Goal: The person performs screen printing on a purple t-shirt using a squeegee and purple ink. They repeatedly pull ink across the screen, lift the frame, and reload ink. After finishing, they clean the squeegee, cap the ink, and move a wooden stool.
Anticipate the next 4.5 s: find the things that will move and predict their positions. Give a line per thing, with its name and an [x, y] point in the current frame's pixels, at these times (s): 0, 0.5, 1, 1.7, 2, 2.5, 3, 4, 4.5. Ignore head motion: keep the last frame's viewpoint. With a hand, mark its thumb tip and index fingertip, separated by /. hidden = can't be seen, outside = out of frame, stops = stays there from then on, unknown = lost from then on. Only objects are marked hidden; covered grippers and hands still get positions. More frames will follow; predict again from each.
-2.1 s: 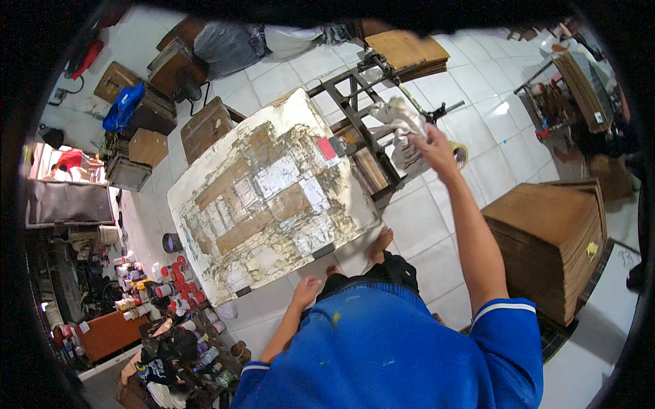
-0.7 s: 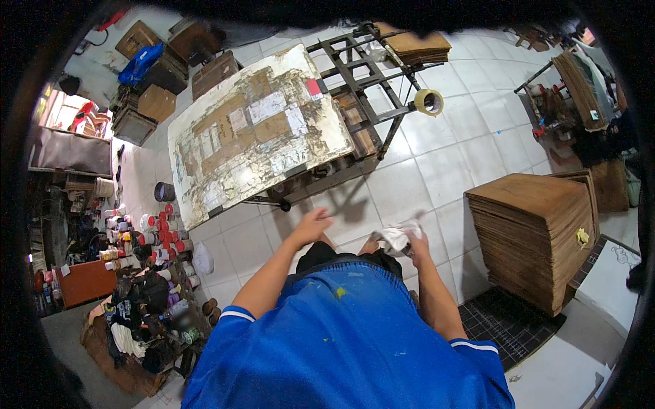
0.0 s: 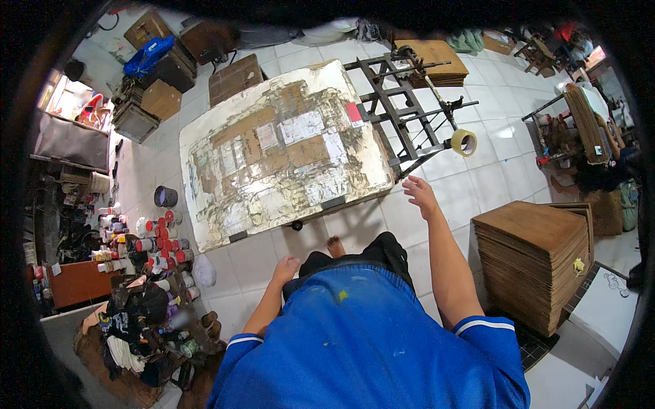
hinged metal screen clamp bar: [388, 108] [386, 111] [416, 81] [478, 82] [478, 82] [483, 82] stops
left hand: [296, 261]/[292, 259] [319, 210]/[316, 207] [344, 149]/[336, 141] [331, 137]/[327, 139] [327, 141]/[325, 145] [259, 190]/[258, 191] [198, 254]/[207, 262] [223, 289]/[225, 290] [189, 269]/[190, 272]
right hand: [405, 182]/[408, 178] [402, 158]/[412, 161] [449, 135]/[454, 144] [503, 110]/[501, 132] [501, 112]/[500, 133] [513, 167]/[506, 175] [405, 250]/[407, 254] [364, 278]/[370, 280] [268, 234]/[276, 239]

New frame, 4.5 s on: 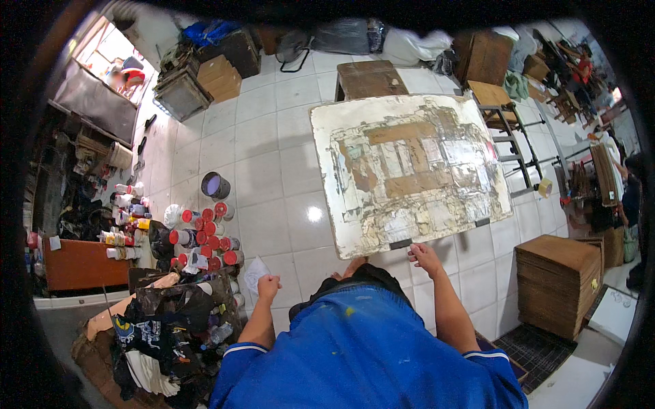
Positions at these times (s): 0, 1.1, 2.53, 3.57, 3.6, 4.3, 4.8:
wooden stool: [370, 81] [370, 81] [375, 97] [343, 65] stops
left hand: [278, 276]/[278, 281] [226, 190]/[226, 196] [370, 83]/[360, 93] [333, 77]/[339, 64] [333, 86]/[342, 74] [338, 132]/[336, 127] [337, 127]/[332, 125]
right hand: [412, 245]/[410, 251] [402, 256]/[394, 269] [228, 182]/[227, 188] [242, 192]/[240, 194] [235, 198]/[232, 197] [280, 245]/[281, 251] [360, 262]/[351, 280]

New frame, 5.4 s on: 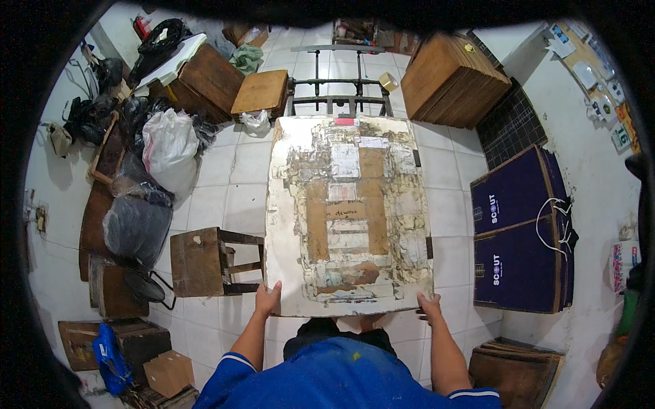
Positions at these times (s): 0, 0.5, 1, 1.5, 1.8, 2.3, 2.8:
printing table with worn white top: [348, 206] [347, 205] [345, 207] [344, 206] [344, 200] [346, 193] [343, 187]
left hand: [280, 283]/[274, 284] [281, 273]/[269, 278] [281, 271]/[267, 277] [278, 269]/[263, 273] [281, 273]/[260, 265] [279, 265]/[261, 250] [282, 271]/[263, 258]
right hand: [417, 293]/[430, 294] [416, 270]/[432, 270] [417, 268]/[434, 271] [419, 267]/[435, 255] [424, 266]/[437, 254] stops

